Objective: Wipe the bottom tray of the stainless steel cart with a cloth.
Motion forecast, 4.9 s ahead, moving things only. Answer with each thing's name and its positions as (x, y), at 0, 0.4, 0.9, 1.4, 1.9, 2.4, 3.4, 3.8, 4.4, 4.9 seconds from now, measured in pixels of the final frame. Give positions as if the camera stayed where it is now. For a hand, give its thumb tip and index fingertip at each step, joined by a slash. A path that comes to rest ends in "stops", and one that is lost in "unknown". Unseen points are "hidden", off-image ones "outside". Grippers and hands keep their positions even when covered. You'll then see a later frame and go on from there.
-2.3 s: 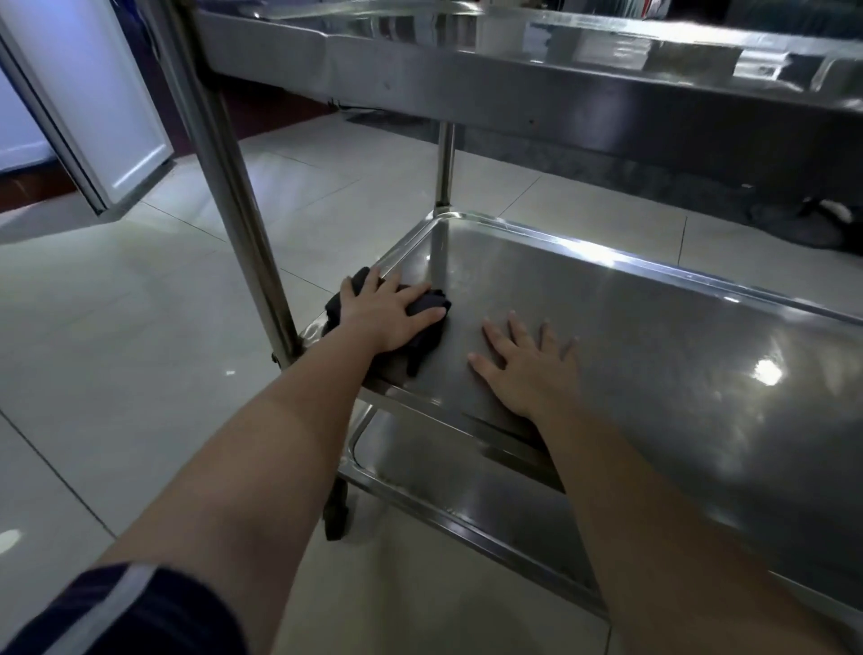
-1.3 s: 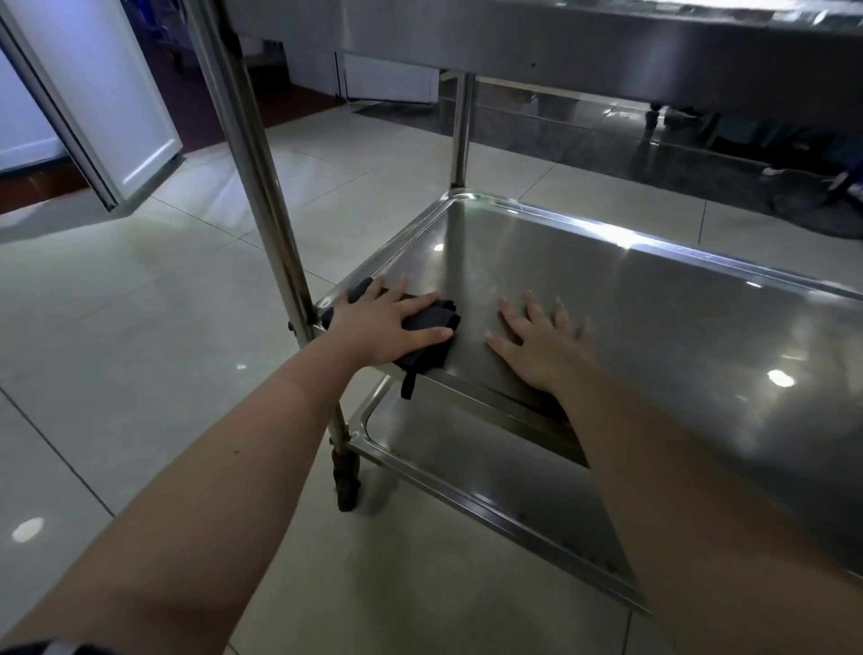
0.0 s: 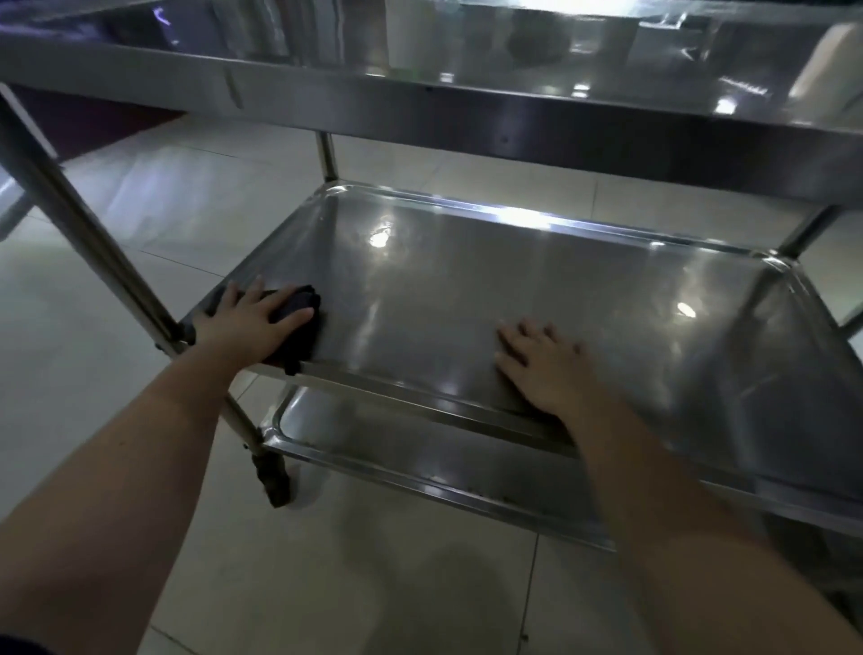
dark folded cloth: (263, 324) (503, 377) (557, 372) (642, 383) (691, 369) (713, 415) (638, 577) (598, 561) (605, 483) (677, 514)
left hand: (310, 315)/(294, 287) (570, 391)/(547, 348) (628, 369)/(591, 332) (571, 338)/(571, 308) (587, 341)/(593, 314) (580, 333)/(583, 308) (611, 554)/(610, 524) (572, 528)/(583, 516) (526, 437)/(525, 411) (531, 442)/(532, 417)
right hand: (514, 352)/(520, 320) (593, 362)/(601, 330) (686, 379)/(685, 352) (605, 365)/(608, 333) (641, 347)/(645, 320) (663, 397)/(664, 360) (669, 580)/(665, 555) (625, 560)/(624, 538) (584, 475)/(601, 444) (646, 491)/(663, 467)

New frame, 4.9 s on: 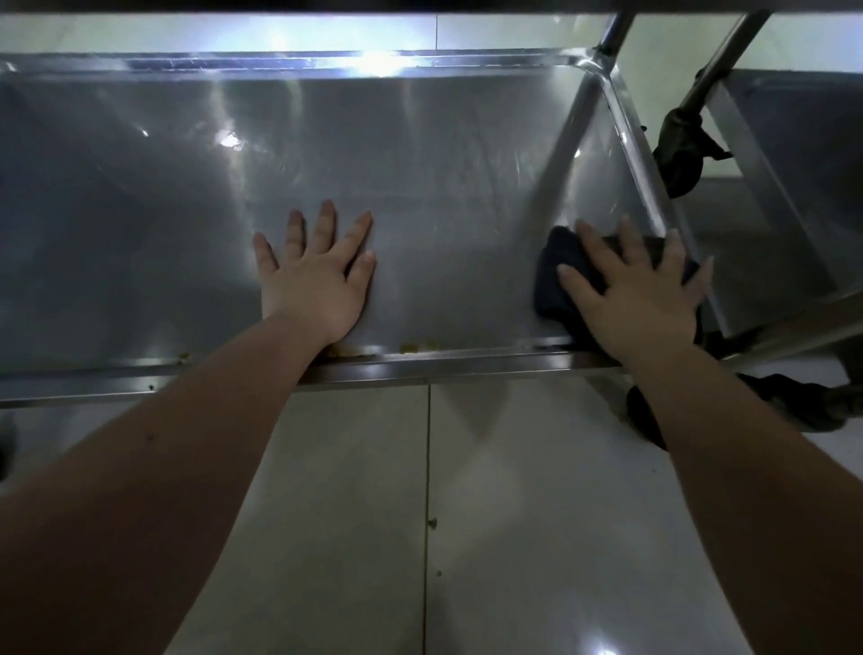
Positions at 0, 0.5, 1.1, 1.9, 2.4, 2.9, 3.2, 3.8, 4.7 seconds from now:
dark folded cloth: (614, 286) (631, 299) (632, 303) (564, 247) (566, 318) (400, 335) (511, 315) (490, 314) (308, 242)
left hand: (364, 250)/(360, 209) (370, 255)/(366, 214) (382, 263)/(377, 221) (380, 276)/(377, 233) (311, 253)/(310, 211) (239, 272)/(235, 229) (237, 273)/(234, 231) (231, 275)/(231, 233) (232, 282)/(220, 235)
right hand: (562, 265)/(584, 221) (569, 282)/(593, 237) (570, 269)/(597, 229) (529, 232)/(547, 195) (513, 307)/(526, 254) (322, 327)/(351, 272) (459, 299)/(481, 251) (439, 289)/(472, 246) (254, 237)/(278, 195)

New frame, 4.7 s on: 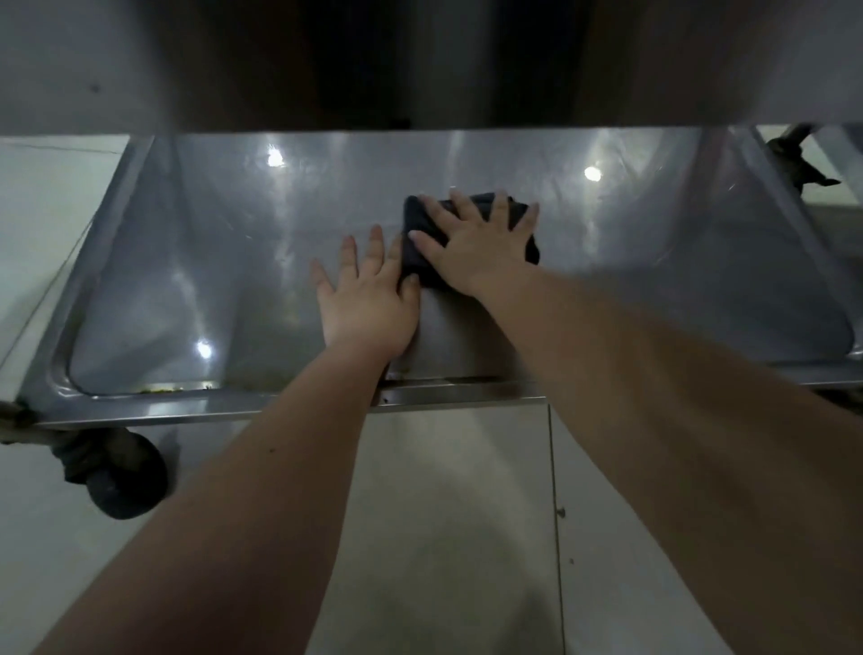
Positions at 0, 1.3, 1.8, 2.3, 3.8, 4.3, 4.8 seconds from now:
dark folded cloth: (468, 240) (461, 362) (403, 320) (399, 332) (185, 349) (263, 350) (122, 362)
left hand: (409, 271)/(395, 229) (402, 290)/(390, 243) (461, 294)/(417, 249) (465, 327)/(431, 267) (246, 336)/(216, 285) (328, 344)/(312, 292) (186, 324)/(163, 283)
right hand: (428, 233)/(441, 197) (508, 315)/(509, 277) (516, 356)/(521, 297) (503, 355)/(512, 294) (395, 324)/(401, 274) (333, 296)/(329, 245) (286, 346)/(292, 288)

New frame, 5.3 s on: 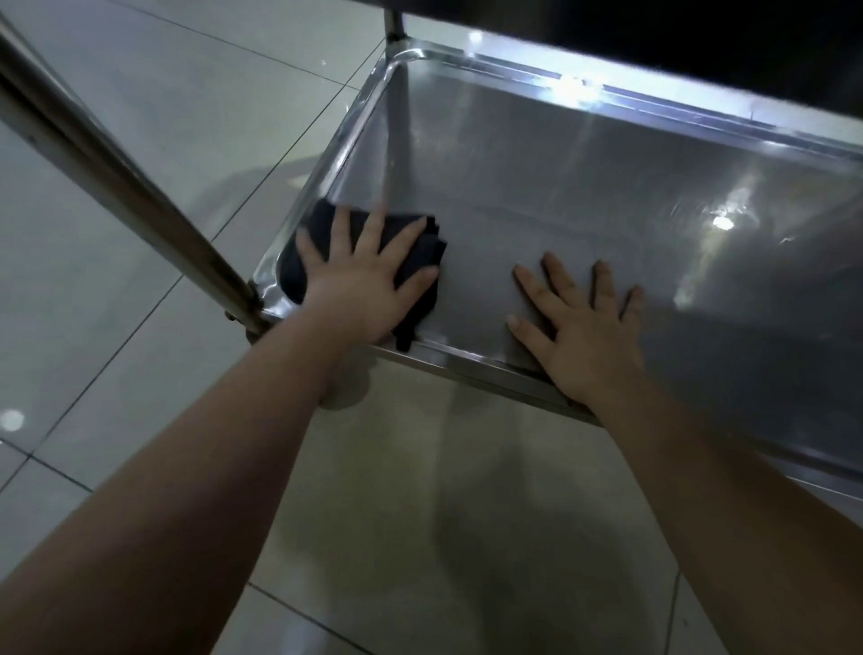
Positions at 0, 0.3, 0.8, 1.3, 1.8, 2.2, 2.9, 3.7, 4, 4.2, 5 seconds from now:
dark folded cloth: (363, 265) (355, 248) (371, 281) (492, 318) (445, 298) (717, 385) outside (850, 425) outside outside (748, 420)
left hand: (429, 264)/(417, 216) (425, 231)/(407, 189) (429, 295)/(418, 242) (577, 337)/(559, 282) (508, 301)/(479, 255) (797, 400)/(778, 344) (711, 377)/(715, 328) (703, 372)/(706, 322) (705, 374)/(706, 324) (704, 377)/(707, 328) (740, 382)/(738, 335)
right hand: (514, 316)/(526, 260) (513, 319)/(526, 264) (524, 301)/(525, 260) (734, 375)/(741, 324) (737, 375)/(746, 325) (850, 344)/(852, 305) outside (801, 416)/(814, 362) outside outside (757, 412)/(775, 395)

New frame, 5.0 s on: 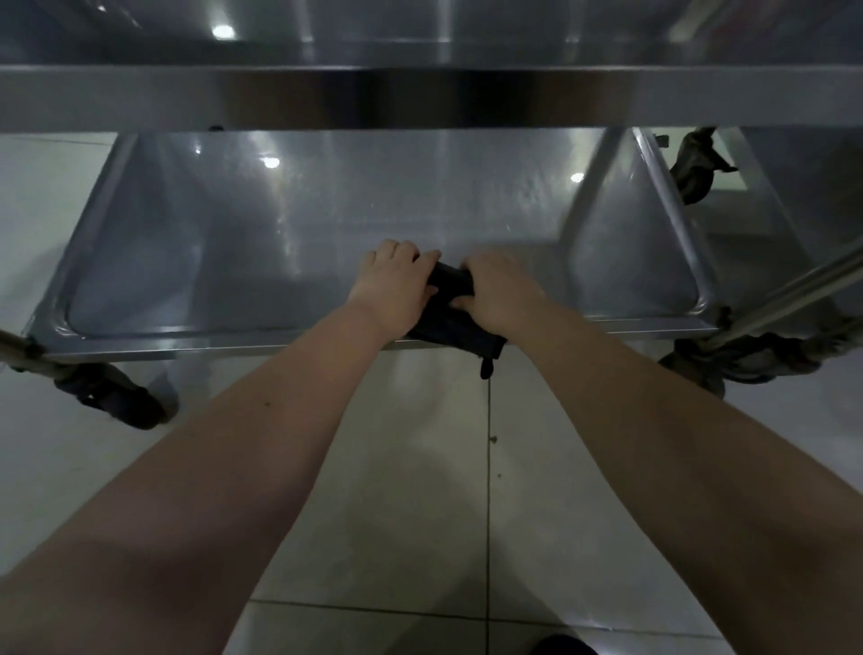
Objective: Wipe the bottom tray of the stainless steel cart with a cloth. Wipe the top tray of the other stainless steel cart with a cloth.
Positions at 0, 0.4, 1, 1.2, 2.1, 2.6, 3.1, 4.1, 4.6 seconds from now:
dark folded cloth: (452, 308) (511, 361) outside hidden hidden hidden hidden hidden hidden
left hand: (431, 282)/(429, 251) (475, 354)/(473, 334) (639, 316)/(713, 199) unknown
right hand: (450, 300)/(462, 284) (540, 369)/(539, 340) outside unknown

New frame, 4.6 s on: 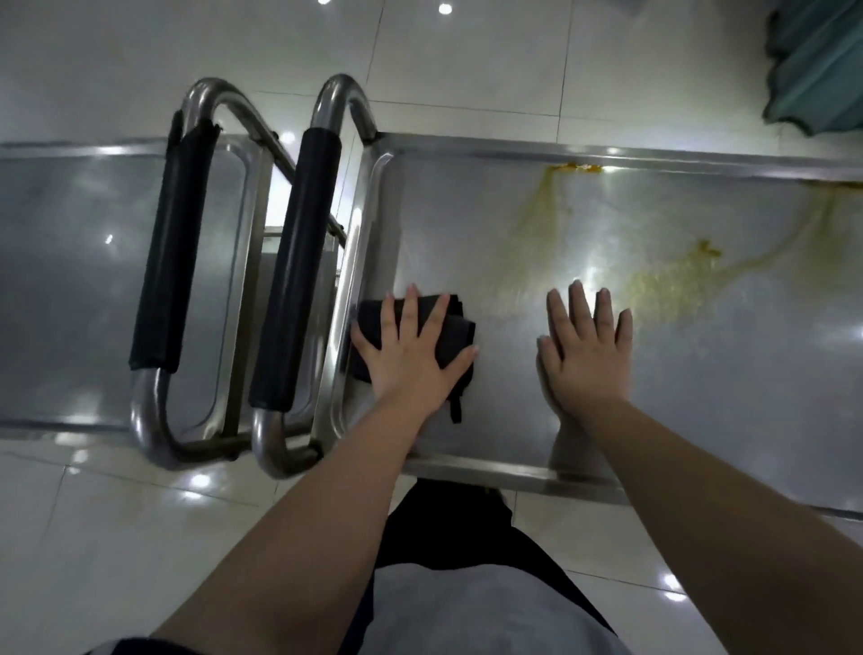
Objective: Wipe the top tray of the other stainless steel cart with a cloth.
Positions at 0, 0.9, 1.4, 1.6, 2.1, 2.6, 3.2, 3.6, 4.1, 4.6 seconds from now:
dark folded cloth: (411, 343) (420, 256) (398, 399) (398, 396) (464, 338) (487, 154) (500, 375) (498, 388) (536, 284) (551, 175)
left hand: (472, 345)/(440, 296) (477, 274)/(453, 226) (452, 399)/(420, 346) (453, 393)/(420, 342) (520, 335)/(491, 286) (527, 133)/(515, 106) (544, 372)/(530, 329) (542, 389)/(525, 347) (584, 281)/(576, 242) (596, 167)/(581, 135)
right hand: (548, 336)/(559, 293) (546, 326)/(561, 283) (540, 325)/(550, 280) (570, 307)/(577, 261) (576, 266)/(592, 223) (572, 264)/(589, 220) (574, 258)/(589, 216) (637, 243)/(646, 203) (644, 249)/(658, 209) (643, 241)/(656, 200)

